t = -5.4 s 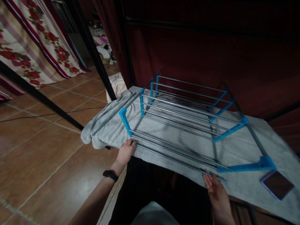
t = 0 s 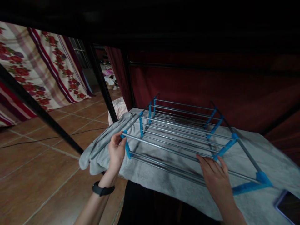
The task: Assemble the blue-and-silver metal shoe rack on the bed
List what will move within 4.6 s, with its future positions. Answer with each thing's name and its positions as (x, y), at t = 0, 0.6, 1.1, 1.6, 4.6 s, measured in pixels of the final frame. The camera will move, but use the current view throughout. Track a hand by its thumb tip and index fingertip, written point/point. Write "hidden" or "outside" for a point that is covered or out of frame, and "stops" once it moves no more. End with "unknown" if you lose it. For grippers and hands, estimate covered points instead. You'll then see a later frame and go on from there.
silver metal rod: (178, 153) (179, 153) (180, 153) (180, 154) (170, 152)
right hand: (204, 168)/(196, 155) (205, 168)/(196, 155) (205, 168)/(197, 157) (205, 168)/(196, 158) (198, 166)/(196, 159)

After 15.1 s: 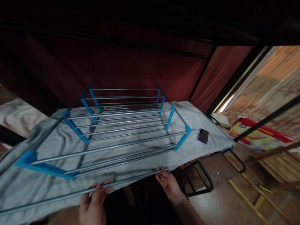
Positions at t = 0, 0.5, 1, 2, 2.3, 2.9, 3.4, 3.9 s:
silver metal rod: (98, 188) (142, 178) (142, 178) (132, 169) (134, 170) (135, 171) stops
right hand: (162, 171)/(163, 171) (134, 197)/(133, 207) (167, 167)/(165, 164) (170, 157)/(171, 158) (171, 159)/(171, 159) (170, 160)/(170, 159) (173, 160)/(173, 159) (173, 160)/(173, 158)

